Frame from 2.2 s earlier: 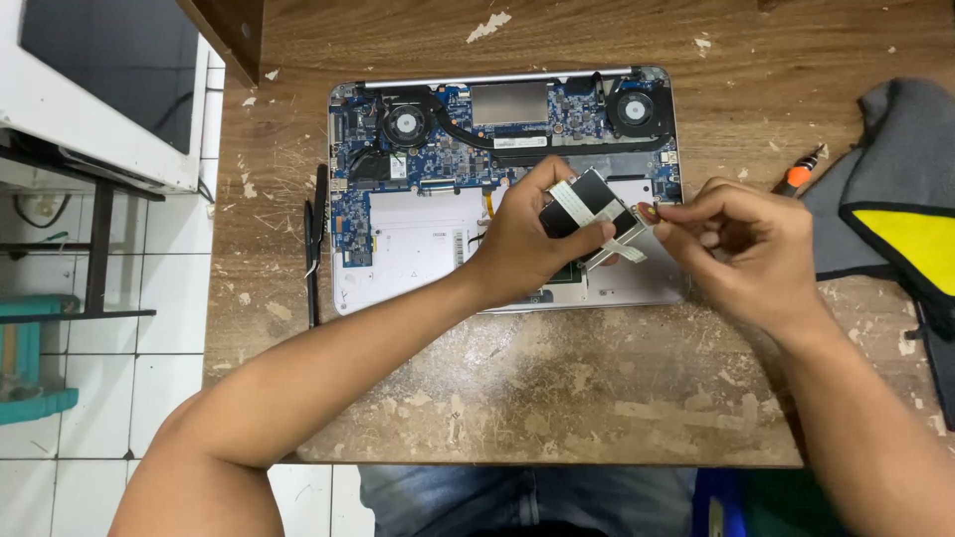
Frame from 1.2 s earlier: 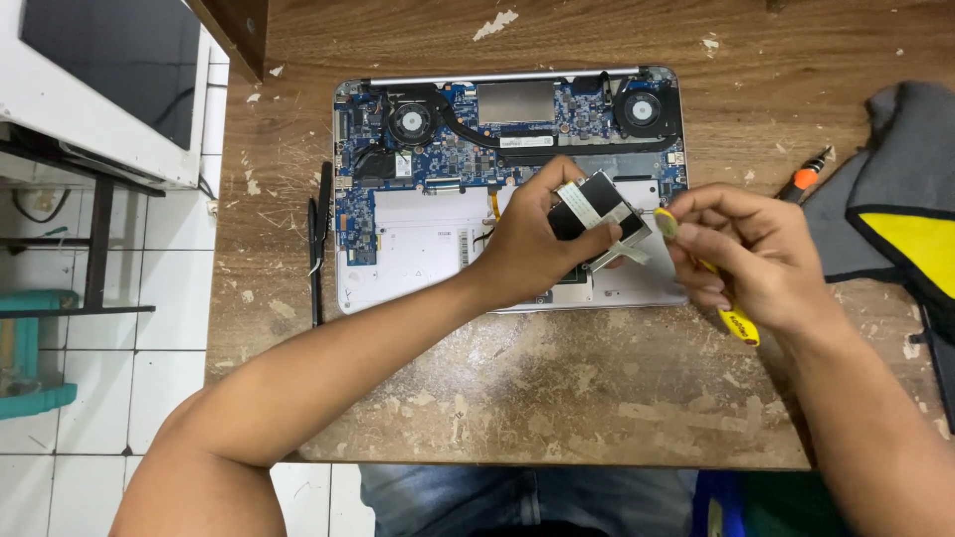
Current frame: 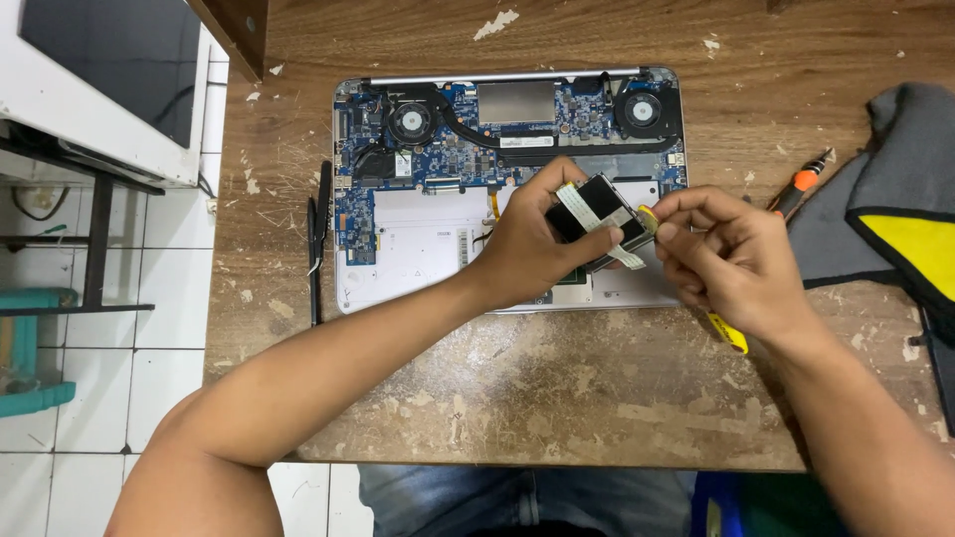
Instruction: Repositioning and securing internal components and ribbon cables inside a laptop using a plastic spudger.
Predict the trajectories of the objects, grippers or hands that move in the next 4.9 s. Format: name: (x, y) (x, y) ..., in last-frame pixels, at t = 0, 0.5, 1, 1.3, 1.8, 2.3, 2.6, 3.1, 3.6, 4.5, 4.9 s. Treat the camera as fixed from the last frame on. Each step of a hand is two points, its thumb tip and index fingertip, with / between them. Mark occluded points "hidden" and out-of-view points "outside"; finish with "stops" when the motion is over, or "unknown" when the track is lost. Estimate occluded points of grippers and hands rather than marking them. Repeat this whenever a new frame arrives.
black drive in metal caddy with white ribbon cable: (597, 219) (597, 220) (600, 225) (601, 230) (603, 235) (602, 227) (600, 226) (594, 218) (597, 223) (600, 223) (610, 253)
yellow toothbrush: (692, 280) (690, 281) (686, 280) (684, 280) (678, 276) (687, 261) (687, 257) (690, 252) (697, 257) stops
left hand: (622, 234)/(590, 207) (624, 236)/(592, 209) (615, 241)/(599, 213) (619, 245)/(600, 218) (621, 253)/(604, 224) (623, 245)/(599, 220) (623, 239)/(600, 214) (612, 224)/(593, 202) (620, 232)/(594, 211) (617, 237)/(602, 209) (626, 271)/(620, 238)

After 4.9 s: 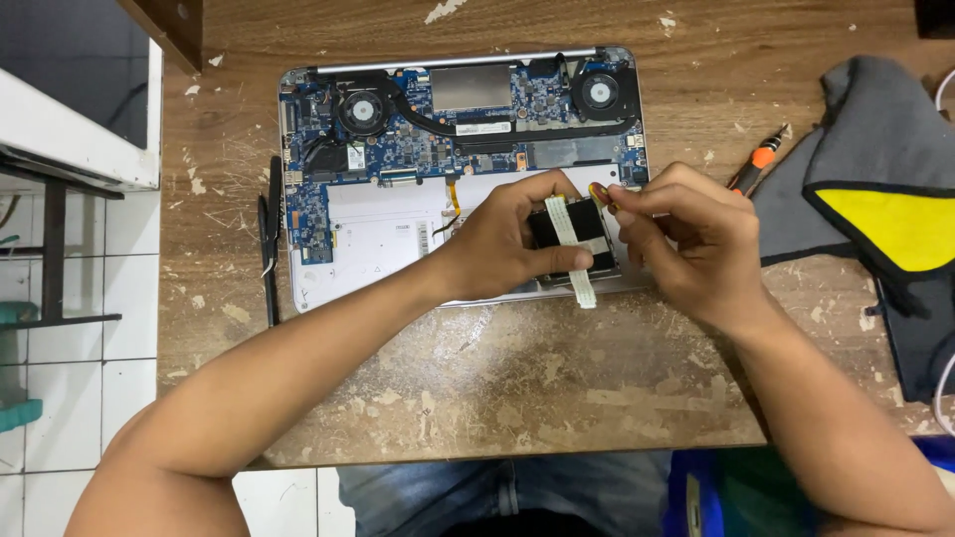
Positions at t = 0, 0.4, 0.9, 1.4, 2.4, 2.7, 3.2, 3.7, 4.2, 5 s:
black drive in metal caddy with white ribbon cable: (571, 239) (567, 217) (562, 208) (559, 204) (563, 218) (563, 219) (555, 200) (561, 206) (562, 213) (548, 191)
left hand: (588, 257)/(582, 222) (586, 237)/(576, 204) (580, 219)/(567, 192) (576, 217)/(559, 189) (585, 236)/(570, 207) (586, 235)/(566, 210) (573, 211)/(563, 186) (576, 218)/(566, 195) (585, 230)/(572, 202) (565, 196)/(556, 168)
right hand: (624, 204)/(617, 193) (626, 202)/(621, 190) (626, 207)/(615, 205) (633, 220)/(630, 222) (631, 220)/(636, 224) (632, 227)/(638, 231) (633, 225)/(641, 231) (622, 216)/(628, 219) (611, 209)/(606, 212) (621, 233)/(621, 234)

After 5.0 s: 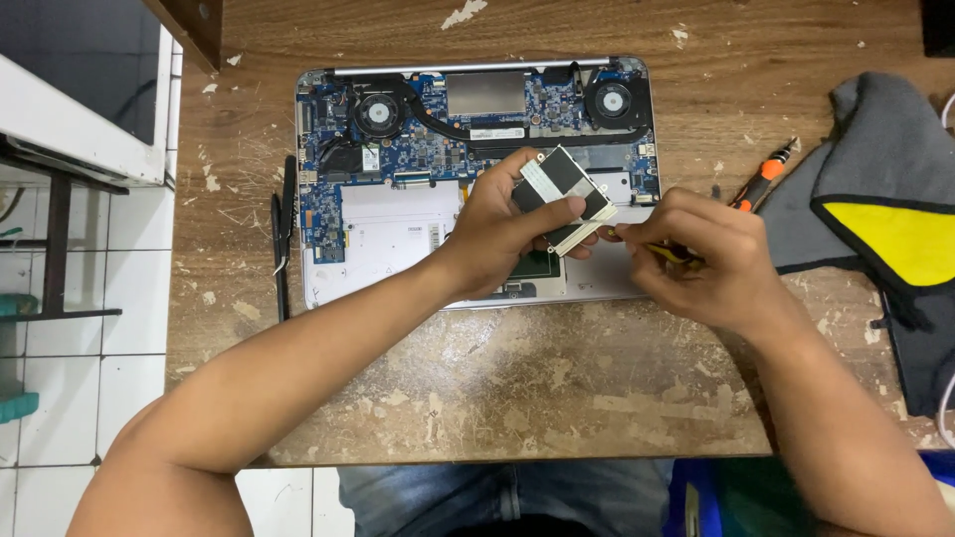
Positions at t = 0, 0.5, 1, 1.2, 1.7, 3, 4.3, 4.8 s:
black drive in metal caddy with white ribbon cable: (563, 198) (570, 211) (578, 237) stops
left hand: (580, 203)/(570, 176) (590, 224)/(574, 203) (604, 257)/(590, 228) (603, 255)/(595, 227) (603, 255)/(596, 226) (604, 251)/(592, 223) stops
right hand: (633, 242)/(633, 243) (641, 224)/(641, 224) (634, 217)/(638, 216) (637, 218)/(639, 218) (633, 223)/(639, 221) stops

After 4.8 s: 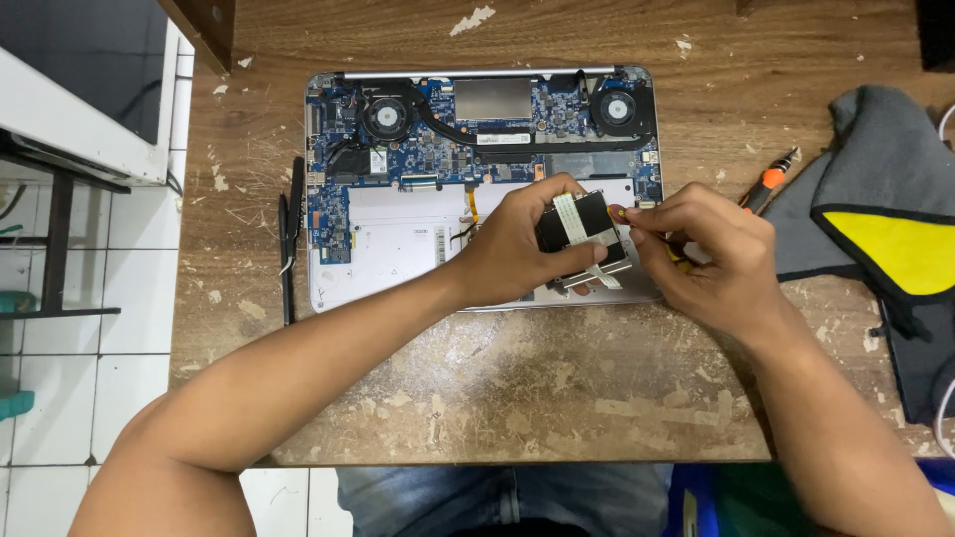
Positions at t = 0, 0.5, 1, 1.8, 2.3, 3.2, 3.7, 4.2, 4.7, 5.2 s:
left hand: (607, 252)/(598, 223) (604, 243)/(588, 219) (611, 238)/(596, 212) (605, 248)/(597, 221) (597, 236)/(588, 214) (603, 242)/(593, 214) (601, 242)/(595, 217) (582, 228)/(578, 205) (597, 246)/(592, 222) (591, 236)/(587, 210)
right hand: (634, 228)/(641, 225) (637, 228)/(640, 224) (629, 234)/(624, 244) (636, 224)/(635, 240) (633, 220)/(634, 233) (631, 235)/(633, 250) (635, 217)/(639, 230) (639, 242)/(637, 253) stops

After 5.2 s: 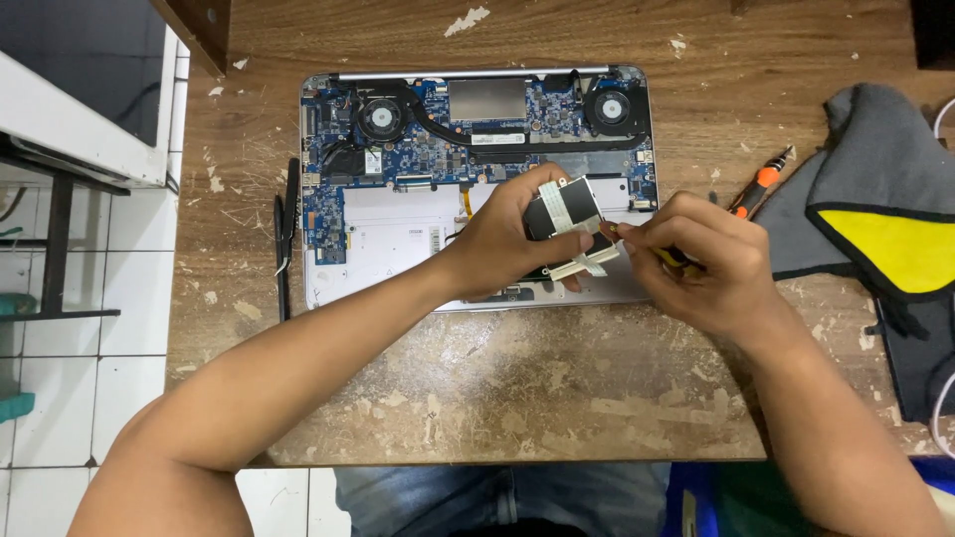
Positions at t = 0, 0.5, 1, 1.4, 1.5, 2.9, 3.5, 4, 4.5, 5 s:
black drive in metal caddy with white ribbon cable: (569, 225) (563, 214) (565, 211) (579, 242) (579, 240) (578, 237) (570, 218) (565, 216) (569, 226) (569, 235)
left hand: (584, 235)/(580, 209) (579, 219)/(571, 197) (588, 223)/(574, 200) (601, 263)/(599, 229) (598, 261)/(596, 228) (594, 250)/(594, 217) (598, 240)/(593, 202) (593, 239)/(588, 205) (583, 237)/(587, 206) (594, 253)/(598, 225)
right hand: (630, 231)/(633, 248) (627, 238)/(630, 253) (636, 241)/(648, 247) (629, 221)/(630, 236) (634, 213)/(634, 226) (633, 228)/(622, 218) (628, 227)/(626, 217) (631, 227)/(622, 236) (634, 213)/(636, 221) (622, 240)/(623, 240)

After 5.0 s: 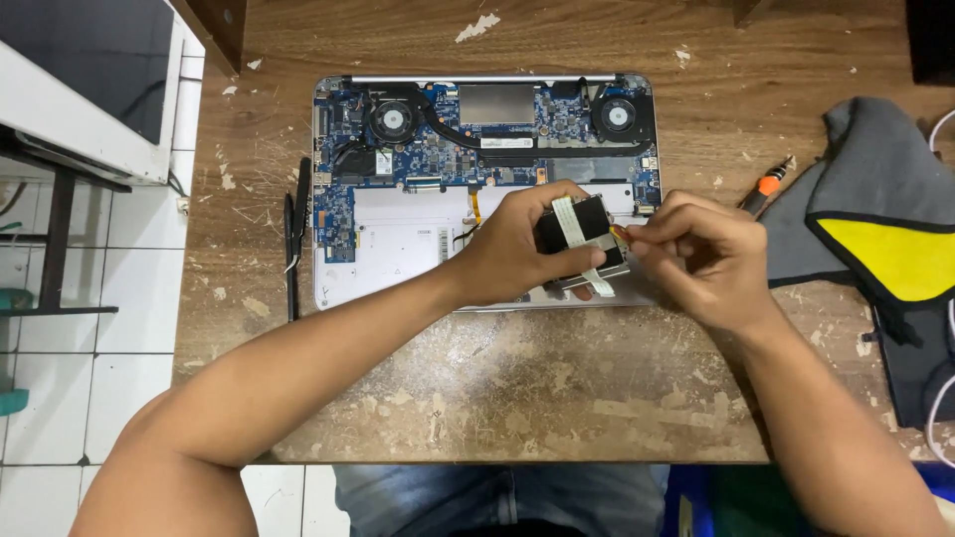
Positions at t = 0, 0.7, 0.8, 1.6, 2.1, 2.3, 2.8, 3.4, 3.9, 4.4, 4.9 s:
black drive in metal caddy with white ribbon cable: (579, 239) (585, 260) (586, 264) (577, 223) (576, 222) (576, 226) (577, 222) (577, 221) (577, 221) (578, 220) (575, 211)
yellow toothbrush: (675, 265) (671, 263) (673, 263) (672, 258) (680, 254) (692, 254) (679, 253) (662, 279) (677, 269) (667, 275) (671, 266)
left hand: (603, 256)/(608, 229) (602, 274)/(603, 248) (605, 280)/(607, 253) (598, 241)/(595, 213) (595, 235)/(593, 207) (596, 242)/(596, 213) (598, 239)/(594, 210) (602, 235)/(592, 210) (599, 234)/(595, 207) (608, 241)/(599, 211) (605, 222)/(593, 193)
right hand: (629, 245)/(630, 245) (630, 231)/(632, 230) (632, 228)/(631, 223) (637, 226)/(632, 224) (632, 223)/(632, 230) (640, 220)/(642, 225) (632, 220)/(627, 226) (636, 234)/(628, 226) (654, 221)/(642, 212) (640, 234)/(630, 226) (641, 229)/(637, 223)

